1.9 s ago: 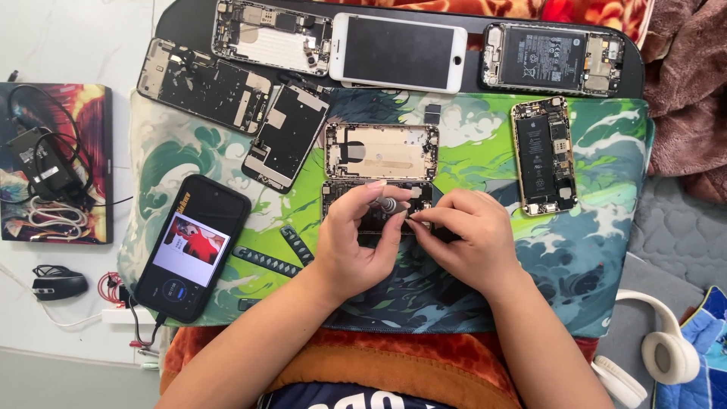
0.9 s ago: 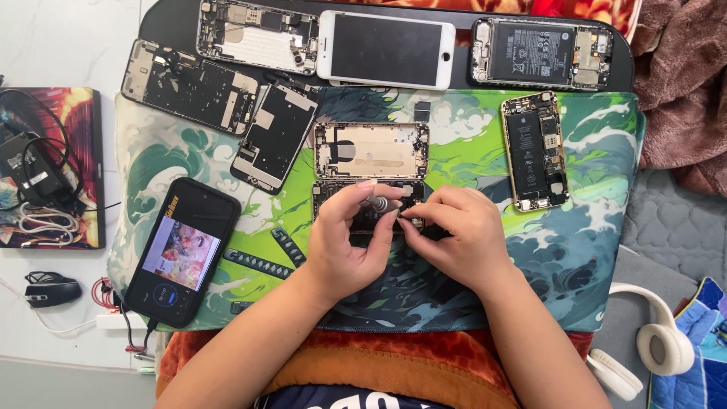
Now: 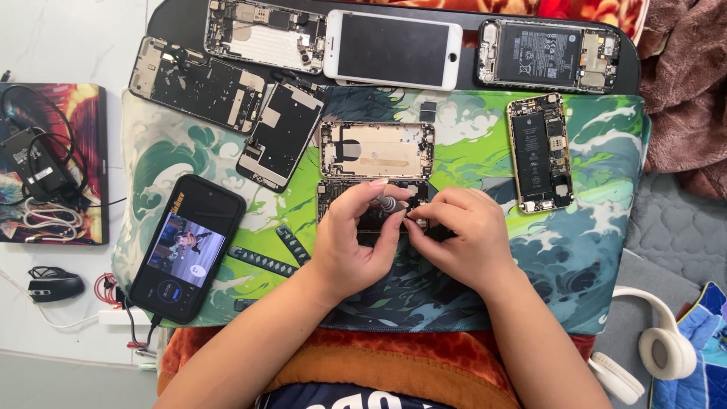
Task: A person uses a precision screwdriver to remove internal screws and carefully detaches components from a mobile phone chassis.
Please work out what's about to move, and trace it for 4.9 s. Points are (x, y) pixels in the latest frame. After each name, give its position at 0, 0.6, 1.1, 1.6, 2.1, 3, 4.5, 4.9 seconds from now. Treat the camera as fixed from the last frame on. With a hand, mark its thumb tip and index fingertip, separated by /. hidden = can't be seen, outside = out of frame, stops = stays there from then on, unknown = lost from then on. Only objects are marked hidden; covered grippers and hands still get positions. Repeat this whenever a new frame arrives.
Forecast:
silver precision screwdriver: (389, 204) (389, 205) (391, 209) (405, 217) (406, 217) hidden (420, 233) (418, 241)
left hand: (398, 211)/(380, 181) (400, 212)/(384, 183) (403, 213)/(387, 185) (413, 218)/(410, 194) (413, 219)/(412, 195) (426, 237)/(456, 235) (418, 228)/(451, 231) (418, 236)/(449, 244)
right hand: (412, 216)/(411, 216) (410, 216)/(410, 217) (405, 234)/(414, 189) (404, 232)/(410, 179) (404, 230)/(411, 178) (409, 229)/(413, 178) (415, 226)/(414, 183) (416, 229)/(411, 182)

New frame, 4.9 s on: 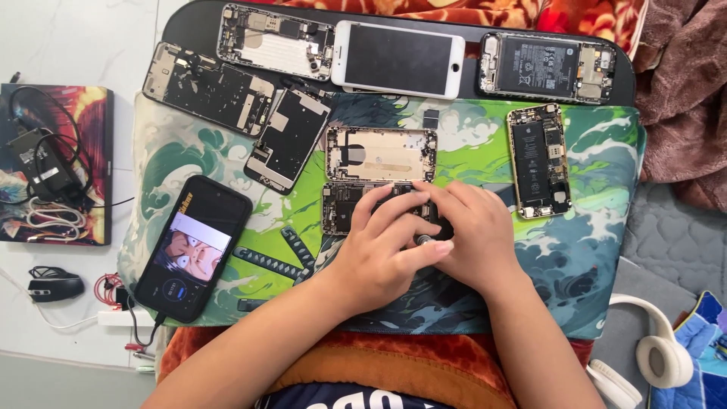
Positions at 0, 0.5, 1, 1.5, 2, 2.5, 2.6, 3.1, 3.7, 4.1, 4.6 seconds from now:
silver precision screwdriver: (424, 240) (430, 241) (425, 233) (422, 238) (363, 167) (366, 166) (361, 167) (364, 170) (367, 170) (358, 168) (377, 179)
left hand: (423, 235)/(453, 243) (437, 239)/(457, 242) (426, 235)/(451, 236) (419, 238)/(451, 240) (374, 174)/(344, 151) (380, 172)/(349, 145) (379, 176)/(336, 142) (384, 182)/(340, 142) (388, 184)/(346, 142) (378, 179)/(333, 141) (387, 185)/(367, 157)
right hand: (420, 231)/(416, 184) (422, 231)/(418, 184) (418, 231)/(417, 185) (415, 233)/(415, 184) (405, 234)/(414, 184) (405, 234)/(414, 186) (407, 223)/(416, 186) (414, 206)/(414, 200) (416, 204)/(414, 201) (408, 218)/(416, 191) (402, 233)/(413, 185)

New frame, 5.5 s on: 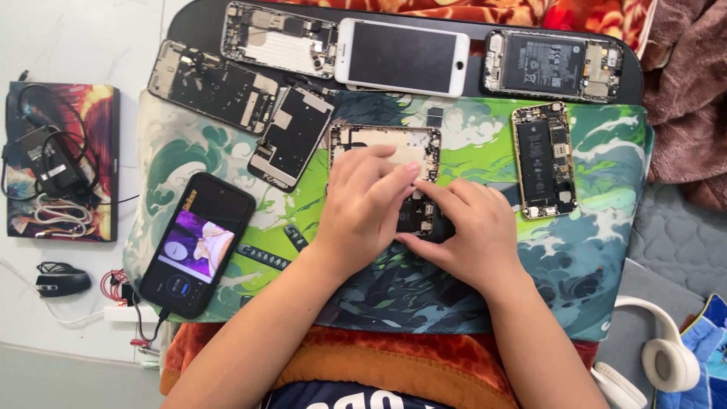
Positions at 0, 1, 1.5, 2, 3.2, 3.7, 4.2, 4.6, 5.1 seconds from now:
silver precision screwdriver: hidden hidden (367, 160) (374, 165) (391, 182) (351, 160) (339, 159) (343, 161) (345, 161)
left hand: (411, 184)/(421, 164) (418, 181)/(420, 158) (376, 167)/(362, 140) (392, 179)/(359, 139) (405, 194)/(377, 153) (370, 172)/(323, 129) (361, 168)/(311, 128) (364, 169)/(320, 132) (364, 170)/(323, 131)
right hand: (403, 232)/(416, 184) (403, 233)/(416, 187) (401, 233)/(412, 183) (406, 217)/(415, 183) (414, 205)/(415, 203) (405, 227)/(418, 182) (402, 232)/(413, 179) stops

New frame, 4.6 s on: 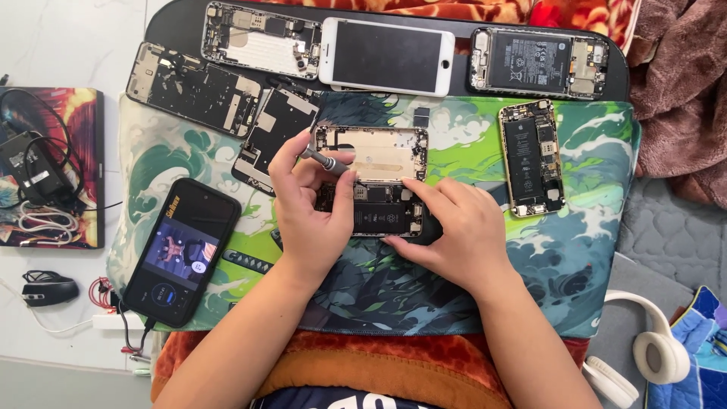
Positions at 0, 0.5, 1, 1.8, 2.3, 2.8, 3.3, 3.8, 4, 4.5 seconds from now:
silver precision screwdriver: (329, 164) (331, 164) (345, 172) (366, 181) (366, 181) hidden hidden hidden hidden hidden
left hand: (351, 171)/(304, 134) (351, 173)/(307, 134) (361, 178)/(330, 145) (377, 184)/(371, 162) (380, 184)/(375, 161) (378, 186)/(382, 169) (382, 180)/(370, 162) (377, 185)/(373, 172) (387, 184)/(374, 168) (379, 188)/(385, 172)

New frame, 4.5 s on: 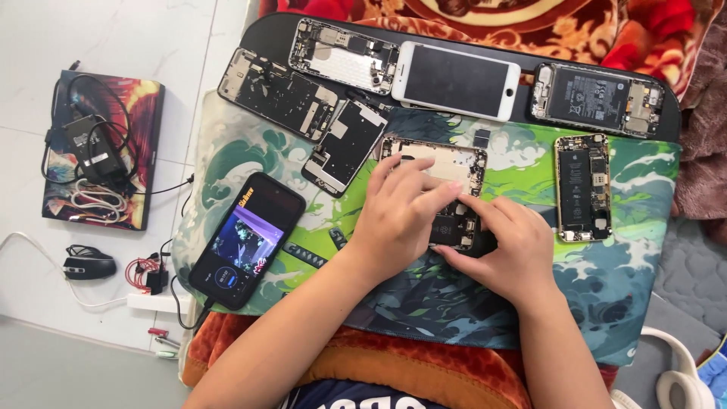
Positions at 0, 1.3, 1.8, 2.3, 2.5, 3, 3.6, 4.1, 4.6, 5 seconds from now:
silver precision screwdriver: hidden hidden (418, 170) (433, 165) (433, 169) (438, 175) (440, 176) (389, 170) (351, 196) (353, 199)
left hand: (445, 195)/(462, 180) (440, 191)/(445, 161) (427, 182)/(411, 141) (444, 179)/(424, 134) (447, 186)/(417, 136) (453, 191)/(425, 141) (454, 192)/(428, 143) (411, 186)/(367, 137) (365, 206)/(328, 171) (368, 206)/(336, 175)
right hand: (442, 244)/(459, 197) (442, 246)/(458, 197) (437, 247)/(457, 198) (443, 239)/(460, 198) (457, 215)/(462, 202) (463, 208)/(464, 205) (463, 210)/(465, 207) (449, 226)/(458, 202) (432, 241)/(448, 194) (432, 241)/(448, 195)

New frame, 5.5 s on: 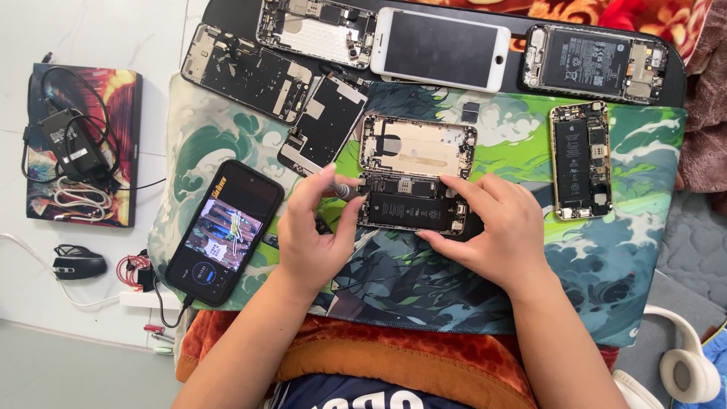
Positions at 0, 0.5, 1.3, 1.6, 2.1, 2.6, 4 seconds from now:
silver precision screwdriver: (342, 191) hidden hidden hidden (324, 182) (344, 188) hidden
left hand: (359, 195)/(330, 166) (373, 205)/(370, 193) (382, 205)/(373, 197) (372, 201)/(368, 188) (337, 189)/(302, 159) (357, 195)/(331, 167) (337, 224)/(363, 189)

